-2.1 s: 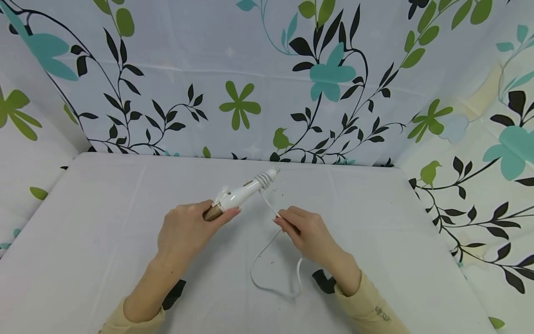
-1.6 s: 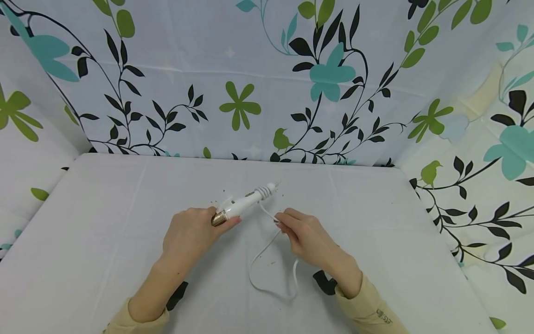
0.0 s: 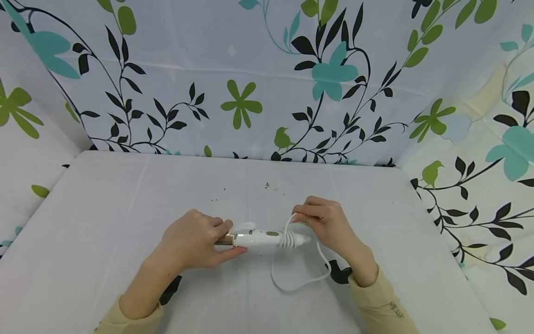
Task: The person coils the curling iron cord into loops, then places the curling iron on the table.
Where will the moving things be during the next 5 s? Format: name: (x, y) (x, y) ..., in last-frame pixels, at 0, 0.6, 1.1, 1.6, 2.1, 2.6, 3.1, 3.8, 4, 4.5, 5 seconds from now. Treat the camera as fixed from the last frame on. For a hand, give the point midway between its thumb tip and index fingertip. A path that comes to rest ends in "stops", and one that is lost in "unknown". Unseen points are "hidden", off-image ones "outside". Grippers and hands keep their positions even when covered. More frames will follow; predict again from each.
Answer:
white and gold curling iron with cord: (258, 238) (258, 236) (261, 230) (261, 221) (262, 217) (258, 210) (253, 204) (247, 197) (241, 193) (237, 190) (237, 190)
left hand: (231, 245) (230, 243) (236, 237) (233, 235) (234, 233) (233, 229) (229, 225) (222, 220) (218, 217) (213, 214) (213, 215)
right hand: (288, 218) (295, 209) (286, 210) (285, 205) (284, 211) (276, 217) (272, 220) (274, 214) (275, 210) stops

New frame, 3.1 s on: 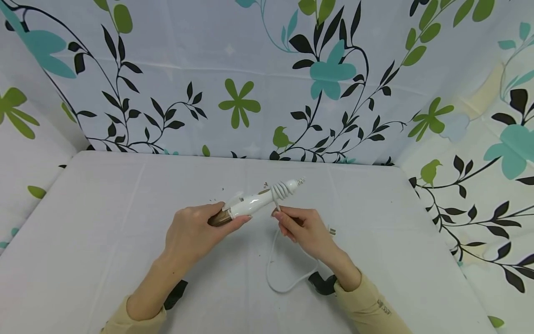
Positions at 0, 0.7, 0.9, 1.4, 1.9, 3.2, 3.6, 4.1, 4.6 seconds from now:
white and gold curling iron with cord: (251, 204) (245, 196) (239, 193) (235, 190) (235, 189) (241, 212) (248, 219) (253, 226) (258, 239)
left hand: (227, 225) (220, 220) (216, 217) (211, 214) (210, 215) (220, 231) (224, 236) (229, 241) (234, 247)
right hand: (271, 220) (272, 213) (273, 210) (279, 209) (277, 210) (271, 221) (276, 216) (278, 215) (275, 219)

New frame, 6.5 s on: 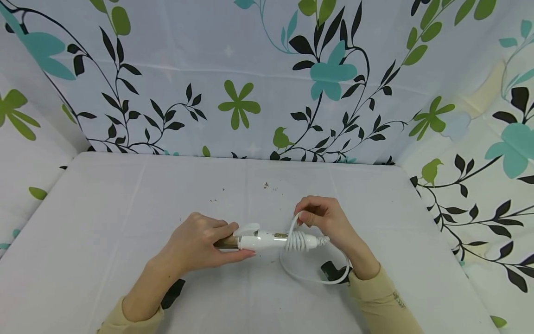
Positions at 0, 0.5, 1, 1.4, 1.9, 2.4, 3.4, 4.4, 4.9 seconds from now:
white and gold curling iron with cord: (263, 241) (263, 231) (260, 218) (262, 220) (252, 207) (242, 199) (235, 192) (239, 200) (245, 213)
left hand: (235, 250) (236, 243) (232, 237) (239, 239) (232, 226) (223, 220) (215, 217) (221, 222) (226, 234)
right hand: (292, 214) (289, 209) (289, 204) (273, 218) (269, 227) (269, 223) (276, 215) (275, 216) (276, 220)

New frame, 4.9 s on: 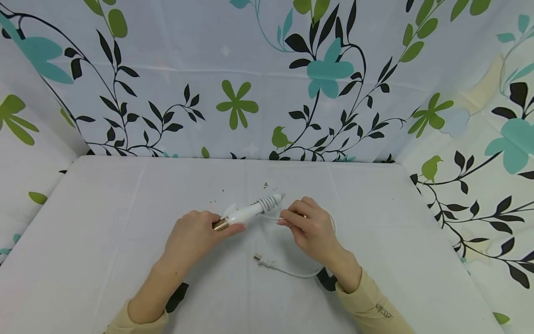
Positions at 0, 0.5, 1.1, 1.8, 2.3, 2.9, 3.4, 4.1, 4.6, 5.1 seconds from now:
white and gold curling iron with cord: (244, 213) (252, 225) (258, 238) (259, 243) (264, 247) (267, 247) (268, 244) (264, 227) (258, 214) (255, 211)
left hand: (225, 234) (229, 243) (233, 250) (238, 246) (240, 248) (244, 251) (244, 248) (239, 239) (234, 232) (230, 232)
right hand: (275, 219) (276, 219) (277, 218) (281, 220) (286, 225) (287, 221) (285, 214) (277, 216) (270, 219) (267, 232)

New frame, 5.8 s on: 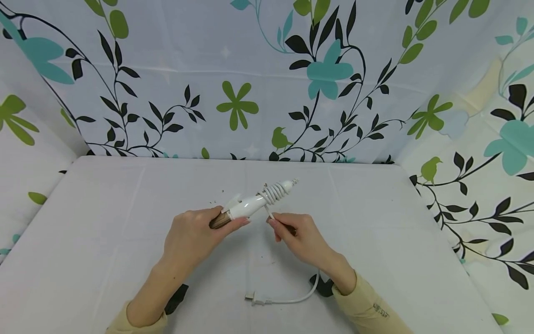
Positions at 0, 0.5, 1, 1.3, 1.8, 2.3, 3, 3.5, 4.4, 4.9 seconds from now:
white and gold curling iron with cord: (248, 206) (244, 202) (238, 198) (239, 198) (238, 197) (239, 199) (249, 219) (256, 235) (260, 246) (262, 249)
left hand: (226, 230) (222, 228) (216, 224) (216, 223) (216, 224) (218, 225) (226, 238) (232, 248) (235, 254) (237, 256)
right hand: (265, 228) (265, 221) (270, 218) (273, 217) (275, 215) (273, 221) (285, 214) (284, 219) (283, 227) (288, 227)

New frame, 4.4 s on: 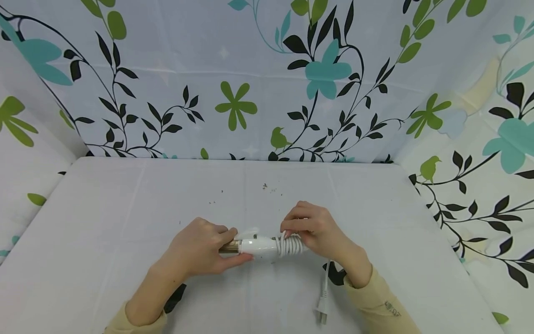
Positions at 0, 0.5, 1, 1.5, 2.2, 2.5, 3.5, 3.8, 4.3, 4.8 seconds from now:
white and gold curling iron with cord: (259, 246) (261, 249) (259, 246) (257, 235) (260, 226) (256, 218) (243, 201) (236, 195) (235, 188) (230, 185)
left hand: (234, 254) (235, 256) (236, 253) (236, 243) (234, 241) (232, 234) (218, 223) (214, 221) (217, 212) (215, 211)
right hand: (282, 227) (287, 227) (287, 222) (278, 219) (271, 224) (269, 227) (266, 229) (268, 230) (259, 232) (257, 233)

